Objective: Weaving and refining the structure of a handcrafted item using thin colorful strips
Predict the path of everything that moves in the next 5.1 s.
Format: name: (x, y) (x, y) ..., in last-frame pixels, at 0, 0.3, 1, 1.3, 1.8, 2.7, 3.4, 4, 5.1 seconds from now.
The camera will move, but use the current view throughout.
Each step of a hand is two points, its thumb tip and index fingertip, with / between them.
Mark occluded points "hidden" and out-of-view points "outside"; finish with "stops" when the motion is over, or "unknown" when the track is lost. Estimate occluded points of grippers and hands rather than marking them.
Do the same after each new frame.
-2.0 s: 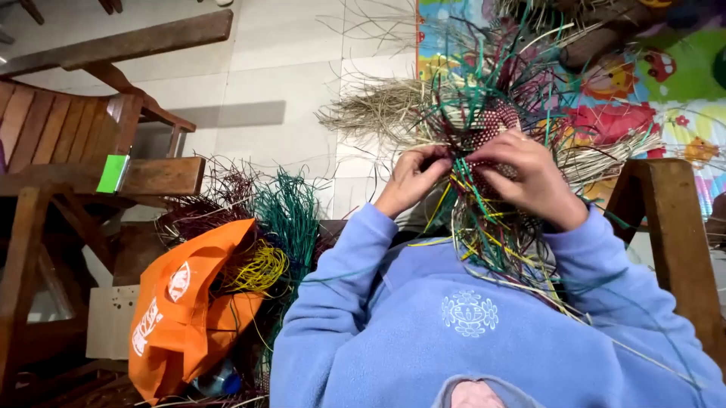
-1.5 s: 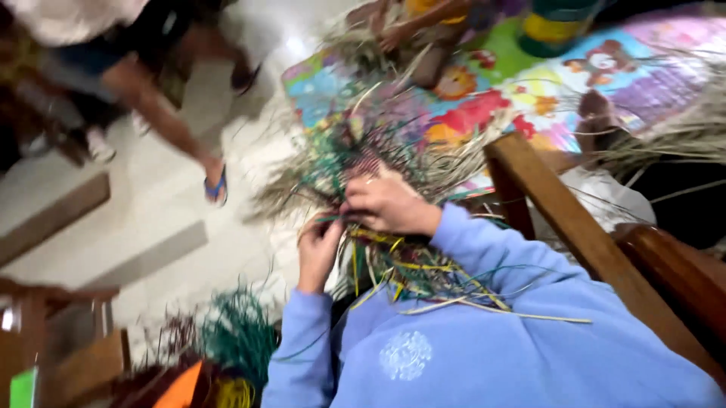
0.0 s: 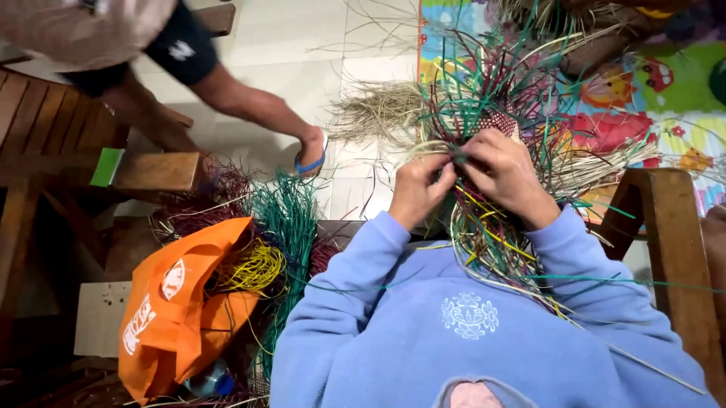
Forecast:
maroon woven piece with cream star and colorful loose strips: (491, 138) (487, 139) (488, 139) (488, 139) (488, 147) (488, 143) (479, 152) (483, 139) (489, 140)
left hand: (452, 165)/(454, 158) (449, 164)/(450, 161) (453, 174)/(451, 162) (455, 172)/(454, 165) (457, 167)/(452, 158) (454, 171)/(455, 160) (430, 165)/(426, 165) (442, 169)/(444, 166) (458, 174)/(451, 168)
right hand: (462, 161)/(463, 158) (468, 172)/(459, 169) (464, 164)/(462, 157) (463, 169)/(462, 163) (478, 199)/(472, 201) (464, 173)/(463, 167) (484, 165)/(471, 156) (457, 162)/(456, 158) (454, 161)/(452, 157)

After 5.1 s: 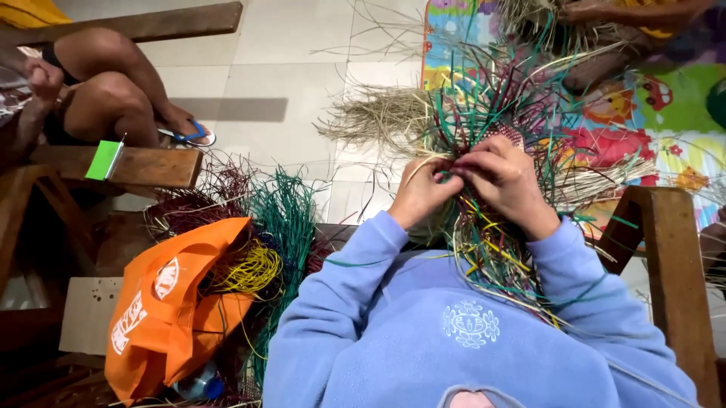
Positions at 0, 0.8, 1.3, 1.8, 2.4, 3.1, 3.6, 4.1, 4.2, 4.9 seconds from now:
maroon woven piece with cream star and colorful loose strips: (496, 147) (489, 150) (490, 148) (489, 146) (492, 151) (488, 158) (484, 163) (483, 168) (482, 167) (474, 163)
left hand: (462, 180)/(456, 174) (455, 172)/(458, 172) (461, 177)/(456, 173) (452, 173)/(451, 168) (466, 171)/(463, 164) (460, 179)/(460, 171) (443, 168)/(441, 168) (425, 205)/(419, 219) (408, 207)/(407, 221) (435, 183)/(426, 195)
right hand: (460, 166)/(458, 163) (461, 189)/(461, 182) (468, 165)/(458, 167) (462, 169)/(461, 164) (466, 189)/(466, 184) (481, 182)/(478, 172) (443, 209)/(458, 200) (441, 212)/(451, 206) (457, 207)/(460, 199) (444, 196)/(459, 193)

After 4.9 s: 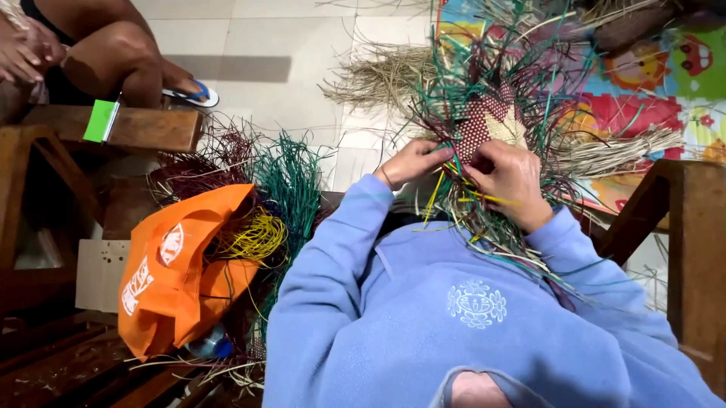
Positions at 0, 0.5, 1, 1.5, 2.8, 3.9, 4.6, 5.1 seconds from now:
maroon woven piece with cream star and colorful loose strips: (493, 134) (490, 133) (490, 129) (475, 125) (468, 141) (239, 200) stops
left hand: (451, 155)/(440, 168) (453, 168)/(447, 171) (450, 168)/(449, 164) (420, 133)/(423, 138) (428, 211)/(429, 199) (281, 221)/(258, 219) (218, 241)/(216, 235) (215, 238)/(214, 233)
right hand: (460, 169)/(476, 166) (461, 183)/(474, 170) (453, 173)/(474, 165) (489, 179)/(498, 172) (478, 199)/(486, 187) unknown

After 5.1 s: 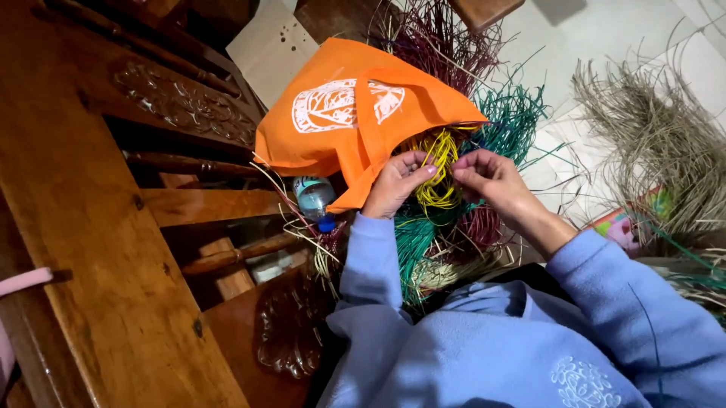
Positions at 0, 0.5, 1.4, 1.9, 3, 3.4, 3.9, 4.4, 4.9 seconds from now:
single long yellow strip: hidden (447, 166) (451, 179) (449, 184) (435, 195) (431, 199) (431, 203) (435, 206) (445, 214)
left hand: (436, 171)/(435, 163) (440, 175)/(439, 168) (450, 183)/(449, 181) (449, 183)/(447, 185) (447, 185)/(442, 184) (443, 185)/(440, 183) (441, 184)/(438, 183) stops
right hand: (454, 174)/(454, 168) (458, 164)/(454, 163) (456, 174)/(459, 176) (450, 193)/(450, 193) (431, 222)/(432, 225) (433, 234)/(429, 238) (431, 237)/(431, 242) (442, 240)/(441, 247) (460, 245)/(456, 251)

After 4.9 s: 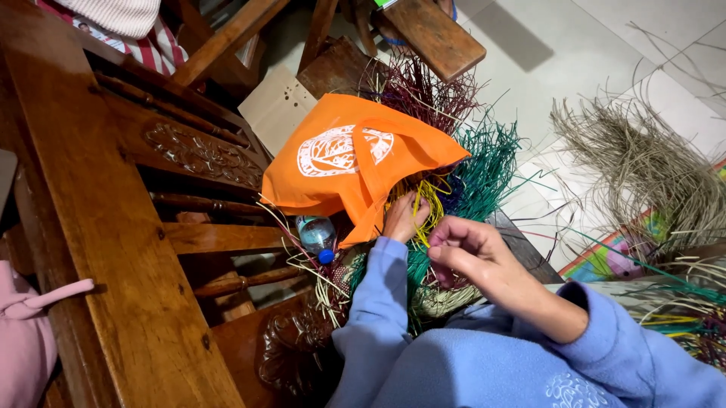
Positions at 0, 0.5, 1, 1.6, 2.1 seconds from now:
single long yellow strip: (420, 227) (438, 237) (495, 130) outside outside
left hand: (426, 203)/(423, 208) (425, 207)/(420, 213) (427, 216)/(422, 216) (423, 219)/(410, 200) (533, 271)/(532, 245)
right hand: (434, 253)/(432, 259) (463, 265)/(459, 270) (636, 317)/(620, 316) outside outside

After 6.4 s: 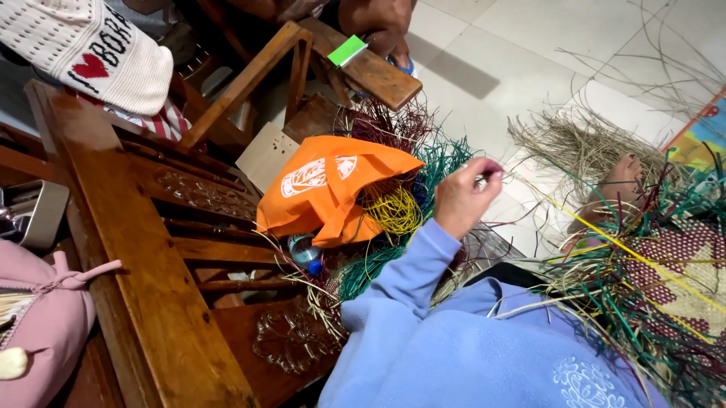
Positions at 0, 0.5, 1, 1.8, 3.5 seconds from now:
single long yellow strip: (618, 244) (554, 229) (661, 260) (631, 320) (659, 223)
left hand: (499, 176)/(498, 171) (447, 171)/(445, 167) (599, 268)/(604, 273) (650, 307)/(651, 322) (437, 187)/(428, 206)

